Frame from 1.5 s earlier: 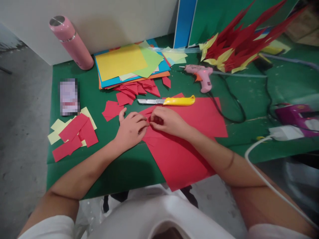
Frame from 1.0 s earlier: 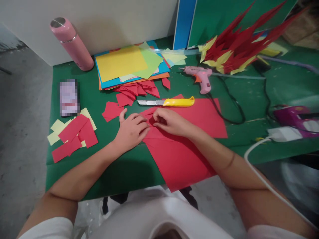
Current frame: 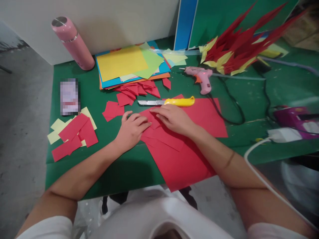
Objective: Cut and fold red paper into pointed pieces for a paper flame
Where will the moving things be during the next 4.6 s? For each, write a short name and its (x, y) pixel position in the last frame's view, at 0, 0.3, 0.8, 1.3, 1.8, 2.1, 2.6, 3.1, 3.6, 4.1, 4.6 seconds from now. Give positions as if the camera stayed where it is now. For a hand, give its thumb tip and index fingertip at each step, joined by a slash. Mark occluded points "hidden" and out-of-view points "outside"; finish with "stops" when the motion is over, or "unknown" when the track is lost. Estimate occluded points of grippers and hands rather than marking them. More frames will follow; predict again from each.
right hand: (156, 114)/(150, 113) (157, 114)/(152, 115) (154, 117)/(151, 117) (154, 118)/(154, 117) (159, 118)/(155, 118) (156, 119)/(156, 118) (157, 120)/(157, 121) stops

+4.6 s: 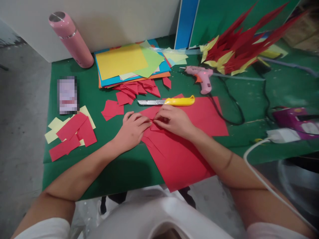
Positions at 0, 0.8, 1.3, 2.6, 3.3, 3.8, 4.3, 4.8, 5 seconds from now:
right hand: (154, 120)/(155, 122) (159, 121)/(159, 122) (157, 121)/(156, 125) (159, 122)/(155, 126) (157, 123)/(156, 126) (161, 121)/(156, 124) (165, 123)/(162, 126) (158, 130)/(154, 121) (158, 123)/(153, 116)

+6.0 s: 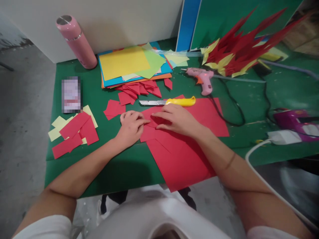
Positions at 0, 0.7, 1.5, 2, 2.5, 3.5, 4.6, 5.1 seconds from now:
left hand: (141, 122)/(150, 122) (145, 120)/(148, 122) (146, 120)/(148, 121) (146, 120)/(149, 122) (148, 122)/(148, 122) (147, 121)/(152, 124) (145, 126)/(152, 126) (145, 123)/(152, 126)
right hand: (154, 126)/(153, 118) (154, 129)/(154, 128) (154, 127)/(155, 128) (154, 126)/(155, 129) (155, 123)/(156, 124) (155, 121)/(157, 123) (158, 122)/(157, 119) (157, 122)/(156, 117)

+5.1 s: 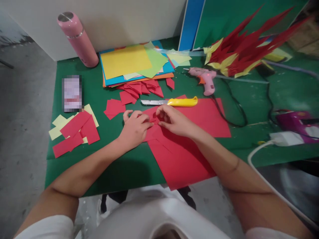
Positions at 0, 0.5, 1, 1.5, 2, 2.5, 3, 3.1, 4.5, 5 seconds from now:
right hand: (158, 122)/(157, 117) (159, 121)/(150, 120) (157, 122)/(153, 118) (158, 118)/(159, 119) (160, 120)/(159, 121) (159, 120)/(160, 123) stops

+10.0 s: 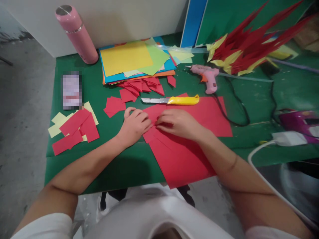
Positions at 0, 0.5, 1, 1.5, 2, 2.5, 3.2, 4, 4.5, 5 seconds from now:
left hand: (152, 122)/(149, 125) (152, 121)/(150, 123) (151, 121)/(149, 123) (149, 120)/(150, 122) (144, 121)/(152, 122) (151, 125)/(151, 125) (155, 124)/(155, 124) (153, 122)/(151, 124) stops
right hand: (157, 124)/(157, 126) (158, 122)/(158, 123) (158, 122)/(160, 123) (158, 120)/(159, 122) (157, 120)/(156, 120) (158, 120)/(157, 120) (160, 122)/(158, 118) (159, 121)/(157, 121) (159, 123)/(157, 121) (157, 117)/(157, 118)

